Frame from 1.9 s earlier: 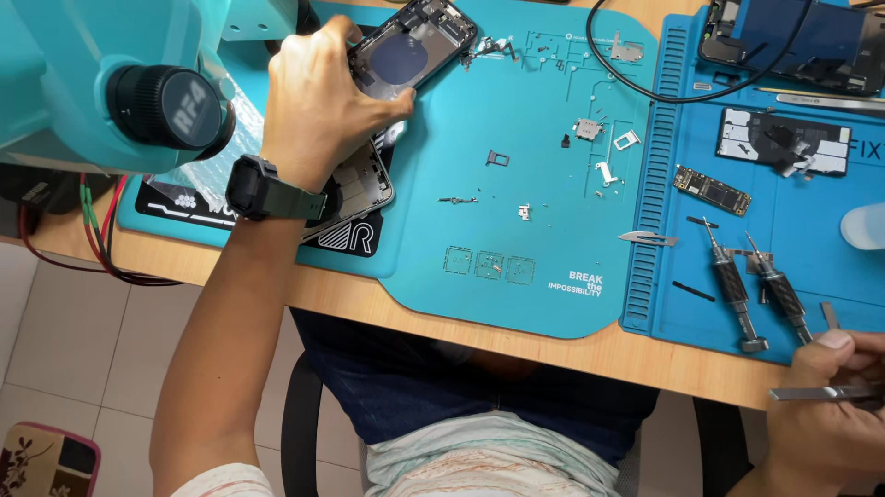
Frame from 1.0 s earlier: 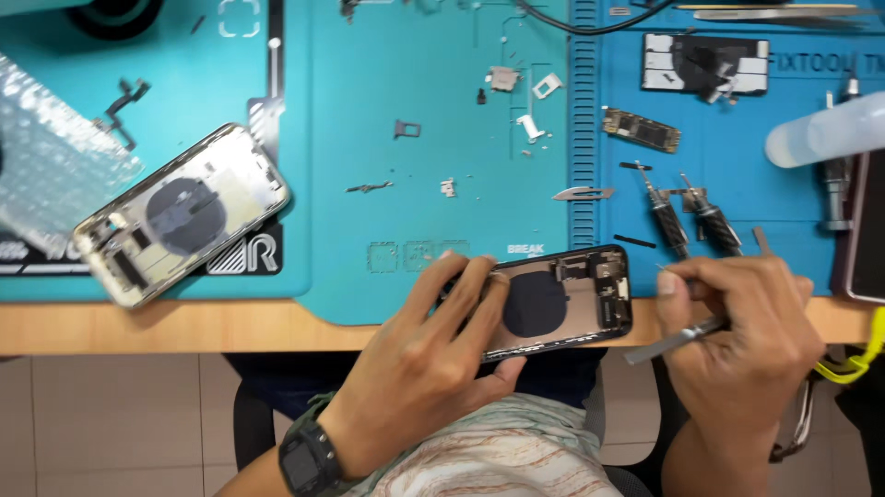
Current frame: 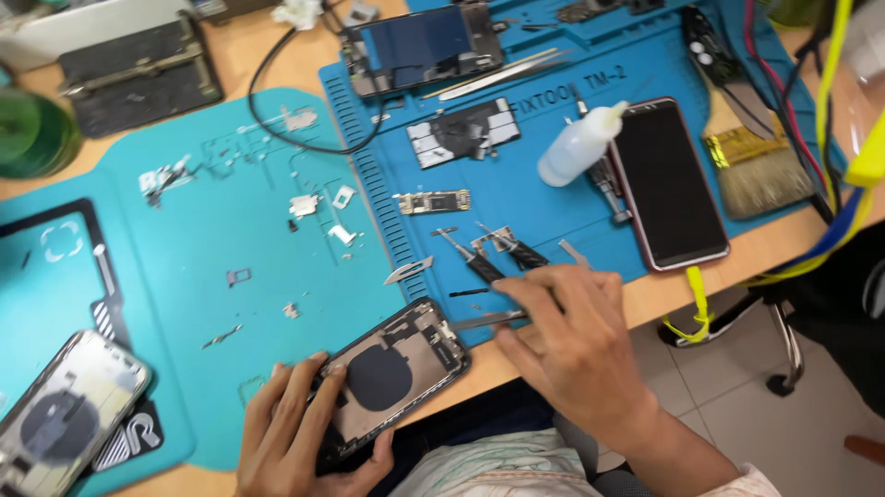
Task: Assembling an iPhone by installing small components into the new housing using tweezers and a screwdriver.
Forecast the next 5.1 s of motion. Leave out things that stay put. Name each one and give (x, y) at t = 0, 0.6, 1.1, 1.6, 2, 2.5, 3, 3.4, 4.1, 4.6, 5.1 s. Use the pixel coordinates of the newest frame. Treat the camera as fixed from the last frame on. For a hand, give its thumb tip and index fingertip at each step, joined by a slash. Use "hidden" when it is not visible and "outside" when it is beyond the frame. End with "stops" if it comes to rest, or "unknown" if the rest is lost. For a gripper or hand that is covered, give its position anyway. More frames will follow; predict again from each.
black iPhone housing: (383, 376) (379, 382) (380, 384) (382, 386) (380, 385) (380, 385) (376, 386) (372, 390) (343, 410) (340, 404) (322, 414)
metal tweezers: (491, 319) (531, 243) (550, 224) stops
smartphone in maroon case: (668, 184) (668, 184) (668, 169) (784, 118) (772, 121) (774, 123) (701, 124) (703, 117) hidden hidden hidden
left hand: (385, 422)/(337, 367) (395, 424)/(334, 383) (396, 427)/(333, 381) (395, 429)/(335, 384) (396, 427)/(333, 383) (395, 426)/(333, 383) (393, 426)/(330, 384) (391, 429)/(329, 383) (383, 428)/(261, 405) (380, 431)/(243, 440) (369, 440)/outside
right hand: (498, 321)/(499, 286) (530, 262)/(528, 233) (629, 243)/(750, 150) (700, 224)/(819, 246) (699, 226)/(810, 256) (703, 228)/(811, 259) (672, 207)/(759, 189) (664, 197)/(742, 159) (332, 379)/(318, 357) (318, 371)/(336, 377) (314, 373)/(328, 375)

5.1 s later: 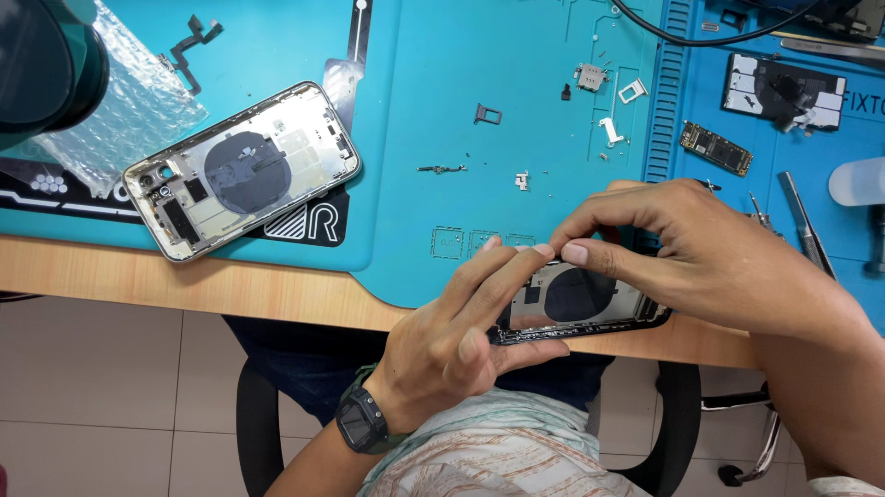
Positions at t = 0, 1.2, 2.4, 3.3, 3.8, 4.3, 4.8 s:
black iPhone housing: (577, 295) (610, 356) (620, 254) (720, 161) (780, 138) (776, 148) (608, 307)
left hand: (575, 344)/(472, 345) (605, 396)/(553, 386) (510, 218)/(499, 155) (578, 193)/(581, 118) (546, 251)/(503, 164) (288, 302)/(255, 272) (232, 260)/(96, 248)
right hand: (560, 251)/(538, 261) (613, 334)/(586, 326) (678, 384)/(631, 178) (830, 193)/(672, 130) (827, 157)/(691, 79) (754, 257)/(809, 110) (615, 373)/(644, 265)

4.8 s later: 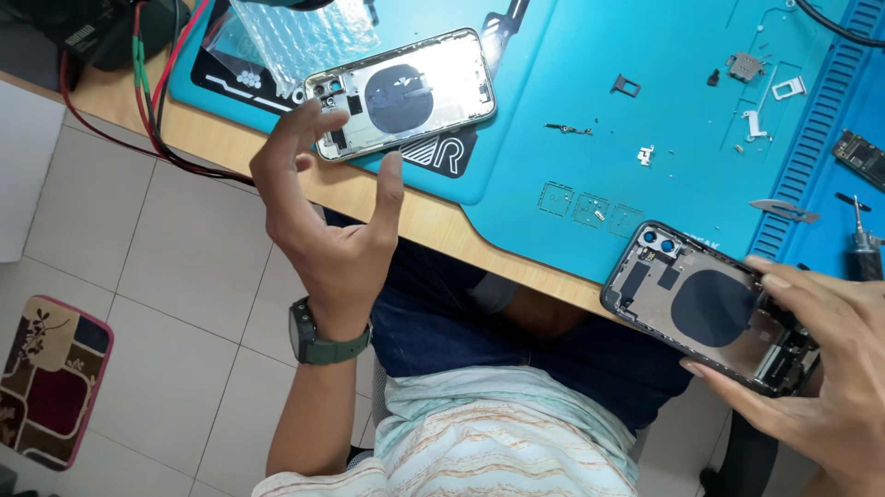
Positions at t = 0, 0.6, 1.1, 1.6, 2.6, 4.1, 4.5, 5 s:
black iPhone housing: (709, 309) (695, 314) (711, 320) (720, 318) (719, 342) (721, 352) (719, 351) (716, 347)
left hand: (392, 158)/(313, 113) (438, 48)/outside outside (661, 87)/(663, 97) (743, 285)/(735, 295) (774, 303)/(779, 311) (754, 287)/(756, 310) (731, 277)/(716, 307)
right hand: (698, 380)/(766, 270) (681, 374)/(753, 282) (681, 374)/(769, 310) (691, 363)/(778, 307) (713, 390)/(766, 348) (715, 400)/(774, 365) (720, 394)/(771, 364) (713, 391)/(765, 355)

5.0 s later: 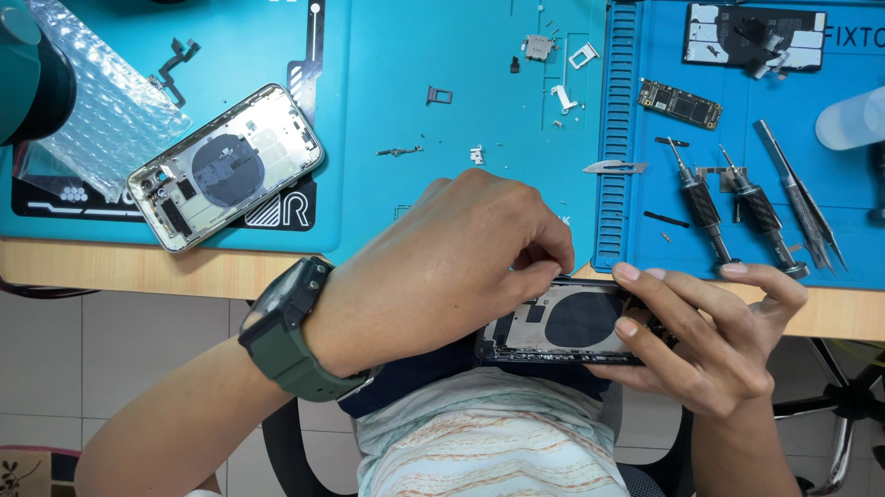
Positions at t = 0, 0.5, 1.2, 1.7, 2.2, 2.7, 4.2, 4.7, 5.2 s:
black iPhone housing: (578, 322) (579, 322) (581, 325) (581, 318) (580, 316) (580, 315) (564, 297) (561, 289) (564, 285)
metal tweezers: (802, 196) (802, 196) (802, 196) (802, 196) (802, 196) (802, 196) (802, 196) (798, 198) (833, 297)
left hand: (548, 263)/(547, 294) (563, 283)/(543, 299) (555, 292)/(530, 316) (539, 304)/(552, 283) (542, 285)/(542, 286) (536, 291)/(563, 280) (541, 336)/(521, 254) (538, 334)/(513, 244) (543, 330)/(518, 235)
right hand: (588, 365)/(616, 318) (589, 363)/(617, 323) (589, 359)/(619, 321) (587, 361)/(616, 317) (587, 356)/(616, 313) (587, 362)/(615, 310) (743, 240)/(759, 229) (825, 239)/(831, 209) (836, 296)/(820, 295)

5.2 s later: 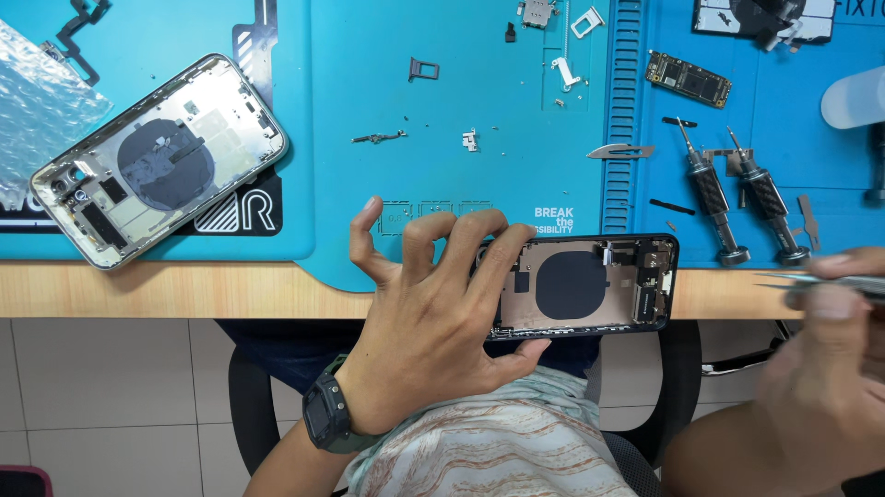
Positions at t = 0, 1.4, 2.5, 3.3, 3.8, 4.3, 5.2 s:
metal tweezers: (834, 283) (669, 291) (675, 299) (829, 265) (828, 266) (849, 263) (726, 411)
tiny metal clip: (671, 225) (671, 225) (671, 225) (671, 225) (671, 225) (695, 231) (559, 369)
left hand: (548, 334)/(521, 233) (533, 325)/(510, 259) (538, 329)/(522, 252) (564, 341)/(531, 266) (569, 349)/(537, 271) (554, 302)/(532, 272) (554, 380)/(545, 361)
right hand: (834, 280)/(817, 279) (568, 271)/(600, 258) (568, 273)/(600, 259) (723, 232)/(767, 236) (712, 230)/(755, 233) (753, 225)/(805, 240) (604, 382)/(655, 374)

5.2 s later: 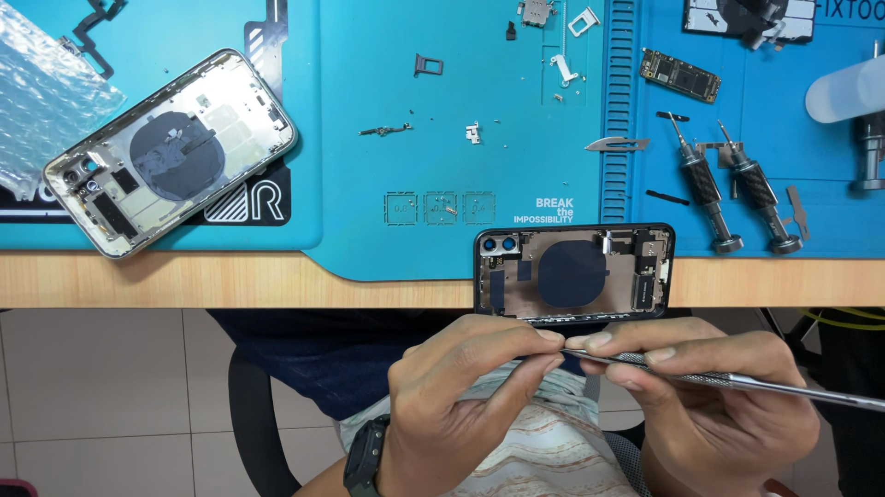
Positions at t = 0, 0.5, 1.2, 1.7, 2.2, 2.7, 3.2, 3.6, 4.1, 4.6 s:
metal tweezers: (722, 380) (714, 359) (716, 365) (727, 300) (701, 270) (695, 258) (731, 241) (816, 203) (795, 192) (789, 202)
tiny metal clip: (561, 349) (559, 334) (564, 332) (576, 262) hidden hidden hidden hidden hidden hidden
left hand: (558, 356)/(549, 337) (542, 335)/(530, 323) (541, 335)/(529, 335) (574, 303)/(540, 256) (574, 318)/(528, 232) (572, 317)/(525, 233) (579, 318)/(532, 228) (589, 329)/(548, 230) (575, 332)/(534, 228) (575, 336)/(529, 235)
right hand: (605, 359)/(654, 349) (601, 341)/(651, 333) (591, 343)/(637, 335) (623, 274)/(668, 269) (578, 254)/(622, 245) (572, 247)/(616, 236) (639, 220)/(690, 221) (728, 172)/(783, 174) (690, 163)/(733, 159) (679, 162)/(721, 176)

